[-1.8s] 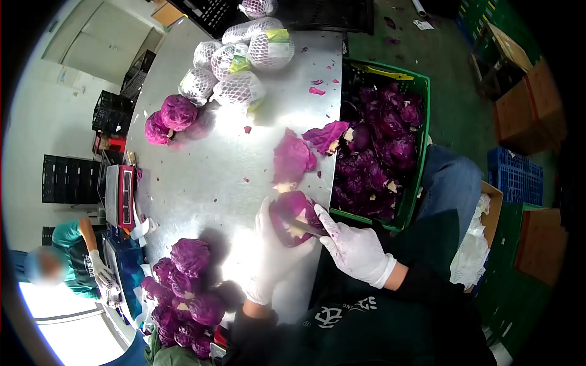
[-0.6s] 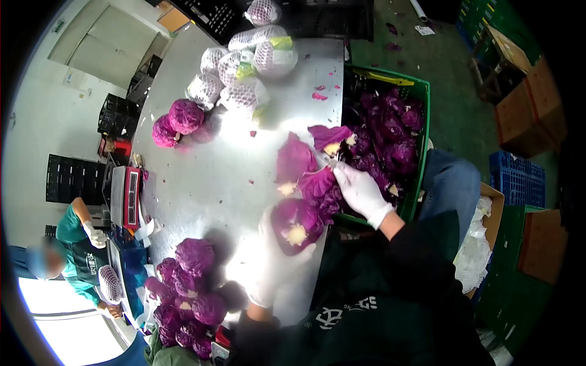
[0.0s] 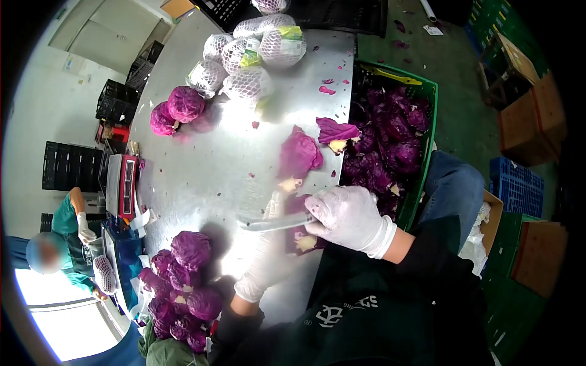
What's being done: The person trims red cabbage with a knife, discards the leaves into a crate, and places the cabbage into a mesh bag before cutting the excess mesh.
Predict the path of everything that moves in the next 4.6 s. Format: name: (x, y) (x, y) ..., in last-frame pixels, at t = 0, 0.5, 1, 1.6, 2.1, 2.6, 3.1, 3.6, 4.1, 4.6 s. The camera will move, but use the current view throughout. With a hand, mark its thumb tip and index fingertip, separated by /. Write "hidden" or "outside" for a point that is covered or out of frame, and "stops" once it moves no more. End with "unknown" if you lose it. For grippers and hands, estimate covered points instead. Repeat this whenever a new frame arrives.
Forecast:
curved knife with wooden handle: (288, 221) (309, 211) (308, 195) (306, 203) (296, 202) (294, 220) (265, 225) (303, 223) (286, 233) (324, 131)
red cabbage: (302, 225) (292, 242) (288, 253) (278, 258) (274, 253) (253, 263) (148, 288) (132, 306) hidden hidden
large purple cabbage leaf: (299, 153) (299, 153) (299, 153) (299, 153) (299, 153) (299, 153) (299, 153) (299, 153) (299, 153) (350, 111)
crinkled purple cabbage leaf: hidden (315, 228) (318, 218) (296, 216) (324, 192) hidden hidden hidden hidden hidden
left hand: (320, 252)/(287, 193) (307, 274)/(272, 229) (299, 268)/(266, 237) (287, 279)/(253, 238) (300, 272)/(282, 231) (273, 266)/(266, 240) (151, 292)/(133, 279) (122, 300)/(122, 315) (135, 289)/(126, 294) (107, 211)/(96, 205)
right hand: (309, 215)/(317, 205) (308, 246)/(311, 201) (324, 218)/(318, 187) (316, 211)/(315, 204) (297, 234)/(292, 220) (282, 249)/(275, 236) (265, 253)/(261, 242) (299, 238)/(300, 233) (277, 249)/(282, 240) (311, 136)/(309, 128)

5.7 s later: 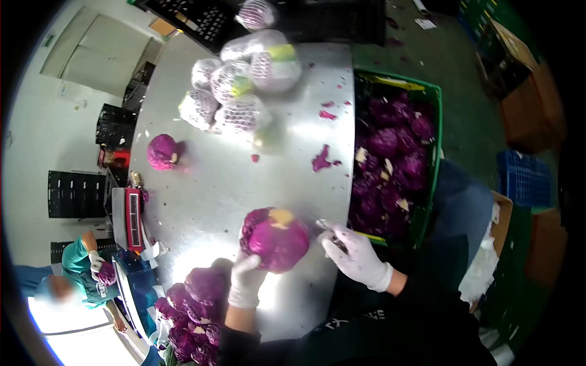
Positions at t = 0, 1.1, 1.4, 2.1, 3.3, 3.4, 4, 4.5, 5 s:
curved knife with wooden handle: (331, 234) (329, 249) (335, 245) (308, 257) (354, 224) (322, 248) (306, 206) (287, 265) (293, 257)
red cabbage: (275, 240) (302, 273) (303, 261) (298, 258) (301, 255) (305, 254) (304, 261) (279, 279) (280, 278)
curled purple cabbage leaf: hidden hidden hidden hidden (338, 217) (350, 170) stops
left hand: (257, 258)/(262, 221) (303, 295)/(285, 248) (292, 281)/(271, 241) (312, 275)/(270, 244) (315, 271)/(275, 238) (317, 271)/(279, 236) (307, 281)/(291, 243) (295, 293)/(259, 265) (292, 293)/(265, 273)
right hand: (325, 244)/(320, 230) (334, 265)/(331, 252) (331, 272)/(331, 245) (323, 265)/(314, 237) (353, 236)/(350, 212) (332, 266)/(331, 233) (314, 224)/(321, 212) (299, 290)/(288, 258) (304, 261)/(300, 246)

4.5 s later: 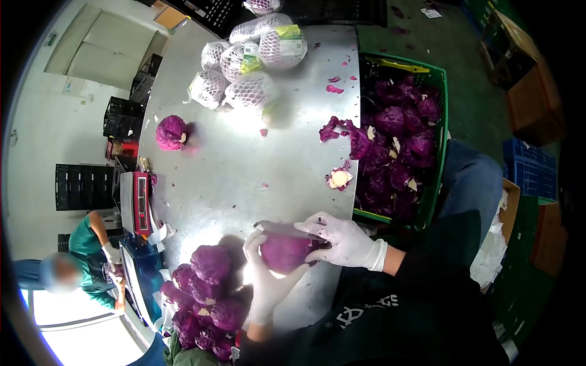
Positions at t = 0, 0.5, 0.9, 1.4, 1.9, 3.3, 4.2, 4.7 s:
curved knife with wooden handle: (295, 233) (301, 227) (283, 243) (274, 246) (268, 239) (329, 232) (328, 224) (339, 192)
red cabbage: (287, 250) (287, 251) (278, 251) (277, 246) (280, 255) (297, 240) (301, 237) (290, 240)
left hand: (303, 266)/(266, 233) (300, 266)/(272, 243) (286, 266)/(257, 239) (285, 257)/(257, 234) (296, 266)/(263, 238) (289, 249)/(279, 228) (314, 262)/(264, 232) (281, 262)/(268, 224)
right hand: (307, 260)/(296, 226) (312, 230)/(309, 215) (294, 253)/(278, 228) (291, 239)/(281, 223) (276, 261)/(277, 232) (320, 238)/(317, 225) (318, 239)/(309, 214) (330, 198)/(326, 191)

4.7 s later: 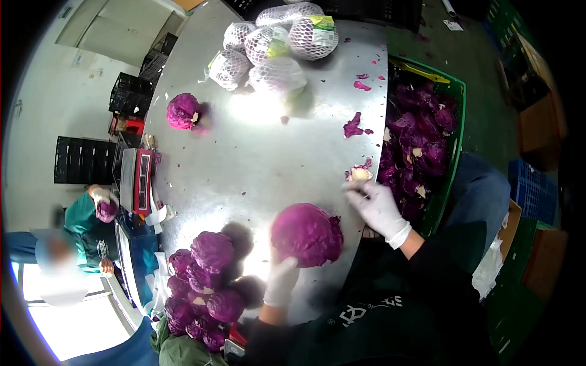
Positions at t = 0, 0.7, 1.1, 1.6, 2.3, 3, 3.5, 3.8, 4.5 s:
curved knife with wooden handle: (359, 190) (373, 184) (332, 194) (343, 181) (324, 186) (352, 152) (353, 155) (319, 199) (371, 238)
red cabbage: (306, 235) (262, 255) (187, 284) (164, 327) hidden hidden hidden hidden hidden
red cabbage: (183, 111) (183, 111) (183, 111) (183, 111) (183, 111) (184, 111) (192, 137) (261, 196) (324, 247)
cabbage stem slice: (360, 174) (367, 155) (373, 143) stops
left hand: (297, 257)/(283, 216) (226, 263)/(261, 230) (168, 289)/(173, 267) (158, 321)/(157, 331) (137, 264)/(114, 258) (189, 103)/(168, 107) (173, 134)/(182, 132) (234, 201)/(254, 182) (339, 267)/(305, 234)
right hand: (349, 195)/(345, 187) (369, 165)/(358, 163) (324, 201)/(323, 199) (336, 188)/(335, 187) (313, 193)/(308, 181) (335, 161)/(332, 155) (338, 165)/(333, 158) (301, 208)/(301, 194) (369, 251)/(368, 228)

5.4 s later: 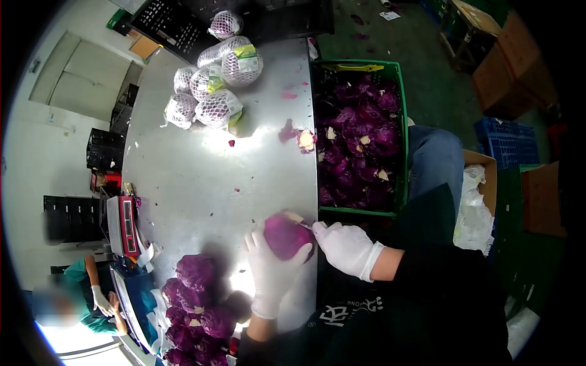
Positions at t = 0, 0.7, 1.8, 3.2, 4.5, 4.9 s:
curved knife with wooden handle: (308, 227) (291, 216) (290, 226) (290, 190) (313, 166) (285, 200)
red cabbage: (288, 236) (277, 229) (278, 228) (274, 230) (258, 223) (256, 218)
left hand: (303, 246)/(266, 224) (301, 243)/(248, 228) (305, 241)/(248, 221) (295, 245)/(247, 226) (256, 229)/(228, 223) (249, 225)/(226, 213)
right hand: (322, 237)/(323, 232) (305, 224)/(293, 204) (303, 238)/(298, 204) (292, 222)/(300, 178) (292, 178)/(305, 150) (278, 206)/(281, 204)

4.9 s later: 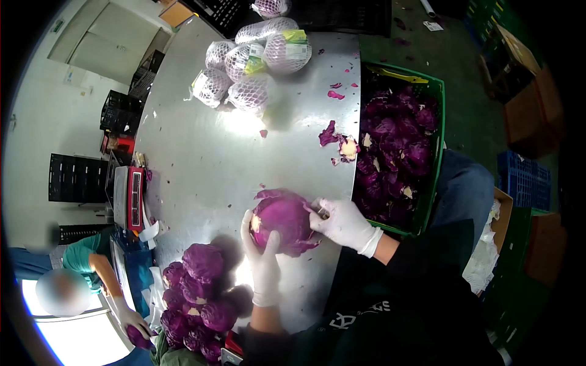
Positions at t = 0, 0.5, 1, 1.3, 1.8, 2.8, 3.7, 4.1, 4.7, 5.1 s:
curved knife with wooden handle: (318, 210) (373, 139) (323, 203) (388, 151) (318, 218) (313, 226) (307, 252) (374, 170) (383, 138) (328, 178)
red cabbage: (282, 222) (277, 221) (282, 225) (301, 231) (311, 228) (304, 233) (281, 256) (295, 244) (296, 237) (290, 255)
left hand: (275, 232)/(250, 213) (265, 234)/(253, 205) (295, 240)/(255, 211) (312, 248)/(272, 215) (326, 246)/(286, 211) (322, 250)/(274, 226) (279, 266)/(257, 244) (297, 258)/(274, 224) (303, 260)/(273, 218) (267, 268)/(270, 224)
right hand: (311, 216)/(312, 212) (364, 166)/(373, 141) (319, 227)/(315, 215) (385, 169)/(398, 141) (335, 234)/(329, 203) (318, 237)/(320, 206) (312, 269)/(299, 233) (371, 189)/(367, 166) (372, 158)/(381, 145) (332, 211)/(325, 205)

